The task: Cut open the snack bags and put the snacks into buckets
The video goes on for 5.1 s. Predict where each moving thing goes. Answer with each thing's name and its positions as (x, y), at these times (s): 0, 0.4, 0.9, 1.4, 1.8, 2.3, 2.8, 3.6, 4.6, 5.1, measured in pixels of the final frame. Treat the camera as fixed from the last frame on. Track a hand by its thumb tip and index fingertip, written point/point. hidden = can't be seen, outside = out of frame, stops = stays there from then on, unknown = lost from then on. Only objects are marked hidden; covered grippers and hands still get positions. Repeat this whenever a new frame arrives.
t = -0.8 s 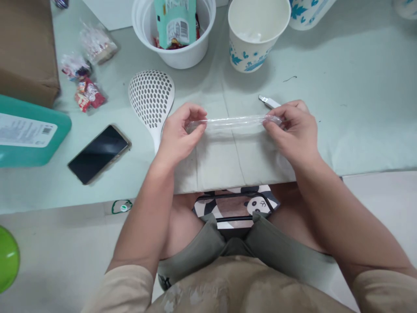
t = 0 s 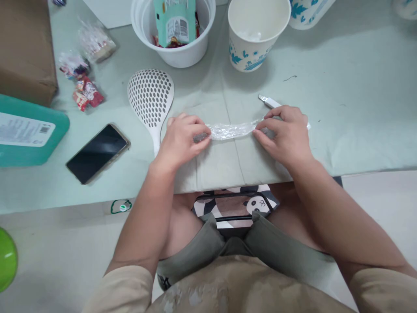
clear plastic film: (232, 131) (232, 131) (228, 133) (215, 129) (221, 139) (256, 112) (229, 134) (269, 134) (238, 145) (248, 139)
left hand: (207, 138)/(209, 139) (206, 135)/(207, 137) (203, 132)/(202, 132) (196, 110)/(187, 104) (198, 111)/(184, 105) (233, 129)/(220, 127) (217, 122)/(205, 120) (240, 141)/(229, 148) (244, 132)/(217, 164) (247, 151)/(252, 142)
right hand: (256, 130)/(255, 131) (258, 126)/(259, 130) (252, 133)/(254, 132) (245, 153)/(242, 154) (245, 183)/(247, 191) (291, 99)/(275, 85) (246, 145)/(243, 156) (280, 131)/(253, 146) (239, 156)/(242, 159) (233, 152)/(236, 155)

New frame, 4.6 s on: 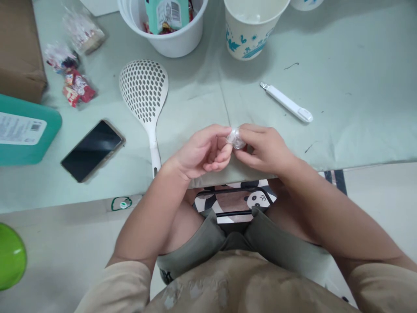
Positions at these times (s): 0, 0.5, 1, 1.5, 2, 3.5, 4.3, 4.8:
clear plastic film: (235, 138) (246, 132) (235, 130) (231, 126) (232, 121) (242, 79) hidden hidden
left hand: (241, 124)/(213, 159) (245, 145)/(250, 136) (239, 140)/(240, 125) (243, 137)/(239, 125) (246, 117)/(239, 131) (199, 106)/(199, 119) (88, 92)/(93, 87) (54, 119)/(60, 108)
right hand: (236, 150)/(240, 153) (230, 146)/(234, 149) (231, 132)/(239, 150) (234, 129)/(232, 129) (230, 130)/(232, 127) (241, 76)/(241, 65) (105, 72)/(125, 86) (92, 110)/(71, 94)

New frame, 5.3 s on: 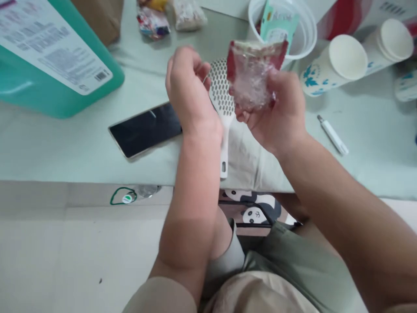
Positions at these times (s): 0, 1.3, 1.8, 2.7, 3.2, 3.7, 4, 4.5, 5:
white utility knife: (334, 136) (338, 136) (341, 150) (316, 191) (313, 192) (308, 205) (306, 206) (307, 212) (310, 212)
red candies in clear plastic wrap: (255, 75) (314, 165) (328, 170) (326, 178) (318, 179) (322, 182) (318, 179) stops
left hand: (184, 57)/(191, 56) (310, 157)/(311, 164) (339, 163)/(317, 165) (344, 162)/(312, 175) (332, 160)/(305, 176) (340, 162)/(304, 177) (335, 161)/(305, 176) (341, 163)/(302, 175) (336, 163)/(298, 172)
right hand: (254, 77)/(236, 80) (339, 156)/(343, 146) (346, 159)/(335, 151) (325, 206)/(310, 187) (317, 208)/(305, 189) (310, 219)/(301, 195) (308, 221)/(297, 200) (309, 225)/(296, 205) (313, 226)/(298, 208)

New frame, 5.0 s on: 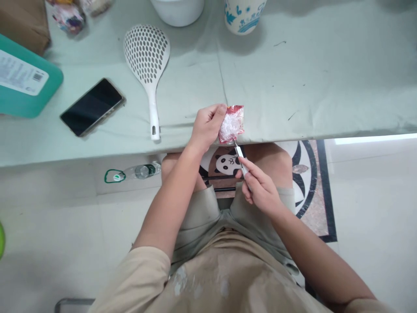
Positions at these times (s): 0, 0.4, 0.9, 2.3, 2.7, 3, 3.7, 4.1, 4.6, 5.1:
white utility knife: (242, 162) (250, 167) (273, 77) hidden (238, 52) stops
red candies in clear plastic wrap: (231, 123) (232, 121) (232, 117) (229, 62) (222, 69) (228, 66) (209, 60) (203, 69) (219, 83) (221, 87)
left hand: (231, 101)/(218, 124) (228, 98)/(217, 122) (231, 86)/(218, 114) (220, 47)/(218, 60) (224, 77)/(212, 70) (228, 62)/(219, 63) (199, 47)/(203, 44) (194, 42)/(197, 41) (227, 62)/(225, 58) (231, 91)/(229, 61)
right hand: (242, 173)/(233, 160) (252, 176)/(244, 161) (264, 88)/(261, 86) (237, 69)/(239, 71) (233, 77)/(231, 72) (236, 72)/(235, 70) (230, 79)/(229, 83) (211, 100)/(212, 103) (230, 81)/(229, 86) (243, 62)/(241, 71)

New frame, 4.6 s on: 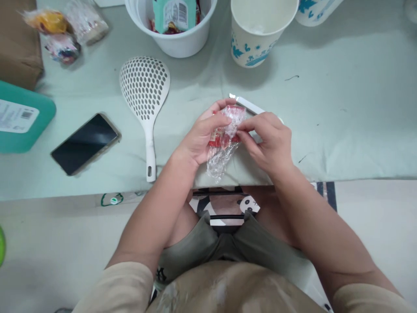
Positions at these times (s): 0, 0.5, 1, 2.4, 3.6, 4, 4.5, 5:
red candies in clear plastic wrap: (226, 130) (229, 136) (227, 139) (243, 116) (243, 119) (241, 127) (232, 136) (246, 122)
left hand: (236, 113)/(234, 103) (240, 145)/(239, 106) (242, 133)/(241, 118) (247, 135)/(231, 126) (213, 100)/(206, 117) (227, 114)/(213, 105) (210, 99)/(197, 117) (210, 115)/(209, 100)
right hand: (239, 130)/(237, 134) (256, 117)/(251, 118) (251, 118)/(249, 119) (247, 114)/(242, 117) (242, 119)/(241, 107) (240, 124)/(237, 114) (231, 138)/(227, 124) (245, 118)/(246, 109)

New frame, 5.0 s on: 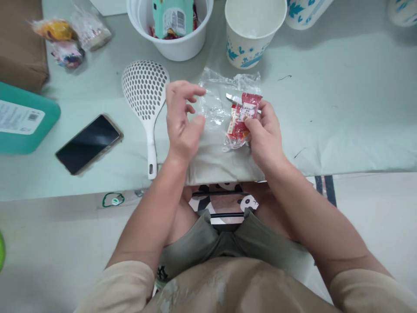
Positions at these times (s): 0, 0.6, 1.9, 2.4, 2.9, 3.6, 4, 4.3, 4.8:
red candies in clear plastic wrap: (242, 119) (245, 117) (226, 126) (215, 140) (213, 137) (213, 133) stops
left hand: (207, 111)/(206, 98) (207, 161)/(211, 166) (209, 124)/(207, 124) (198, 130)/(192, 131) (182, 124)/(180, 129) (206, 136)/(202, 130) (201, 126)/(195, 107) (212, 151)/(208, 134) (192, 157)/(196, 159)
right hand: (241, 115)/(241, 107) (250, 106)/(245, 105) (223, 138)/(230, 113) (234, 132)/(237, 136) (247, 132)/(246, 128) (225, 136)/(220, 130) (239, 123)/(238, 106) (237, 137)/(230, 120) (246, 145)/(241, 147)

